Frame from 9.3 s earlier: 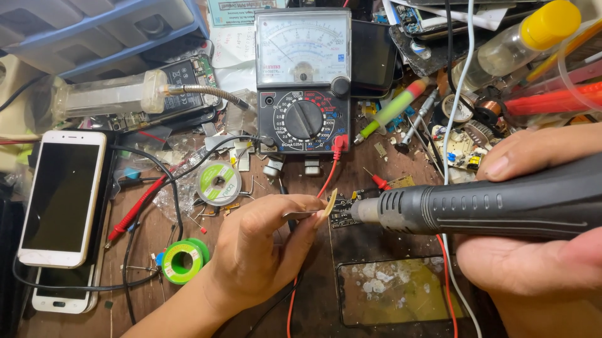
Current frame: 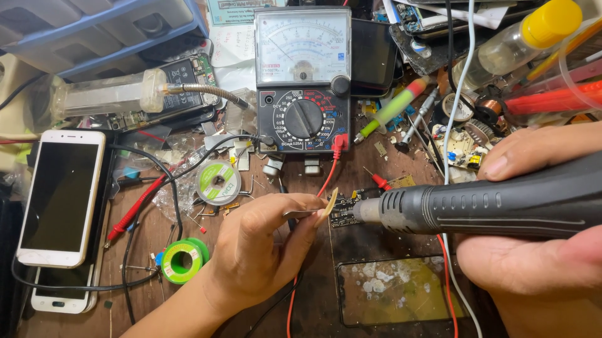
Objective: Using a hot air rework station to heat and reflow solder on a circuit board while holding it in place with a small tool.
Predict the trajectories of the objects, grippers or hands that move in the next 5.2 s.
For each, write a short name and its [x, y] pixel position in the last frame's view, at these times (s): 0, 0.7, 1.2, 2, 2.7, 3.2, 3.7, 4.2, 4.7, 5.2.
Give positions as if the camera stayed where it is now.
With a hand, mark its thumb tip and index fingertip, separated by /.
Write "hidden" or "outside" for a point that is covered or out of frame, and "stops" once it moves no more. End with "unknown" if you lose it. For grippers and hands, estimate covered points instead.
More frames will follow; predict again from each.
right hand: outside/[588, 169] outside/[537, 145] outside/[508, 173] [586, 167]/[559, 148] [543, 182]/[535, 163] outside/[516, 178] outside/[524, 179] outside/[524, 176] outside/[517, 169] outside/[520, 171]

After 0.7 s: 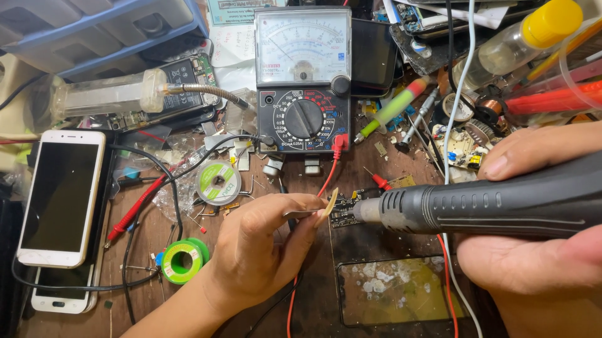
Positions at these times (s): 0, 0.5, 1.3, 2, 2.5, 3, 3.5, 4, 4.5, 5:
right hand: outside/[538, 146] outside/[508, 173] [586, 168]/[560, 148] [544, 182]/[536, 164] outside/[517, 178] outside/[525, 179] outside/[524, 176] outside/[517, 169] outside/[520, 172] [592, 199]/[516, 175]

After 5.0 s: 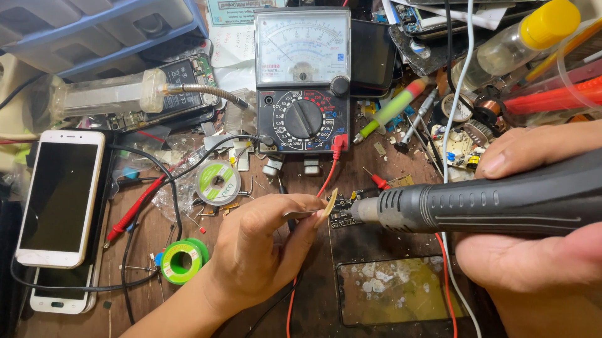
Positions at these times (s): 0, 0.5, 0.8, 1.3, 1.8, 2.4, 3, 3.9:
right hand: [590, 196]/[515, 174] [576, 203]/[506, 172] outside/[513, 177] outside/[515, 175] outside/[520, 174] outside/[522, 169] outside/[521, 166] outside/[517, 170]

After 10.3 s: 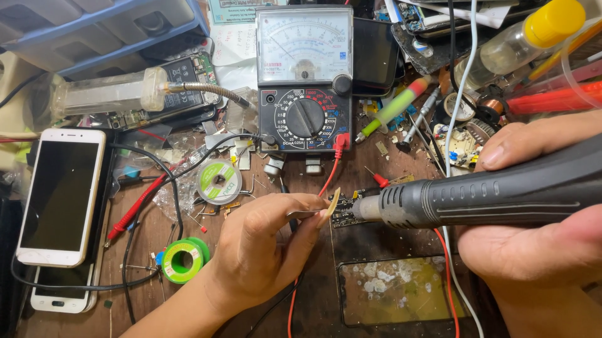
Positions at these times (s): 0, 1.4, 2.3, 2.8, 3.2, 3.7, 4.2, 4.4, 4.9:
right hand: outside/[514, 166] outside/[512, 165] outside/[520, 168] outside/[519, 171] outside/[521, 170] outside/[512, 168] outside/[516, 168] outside/[516, 165] [589, 204]/[516, 173]

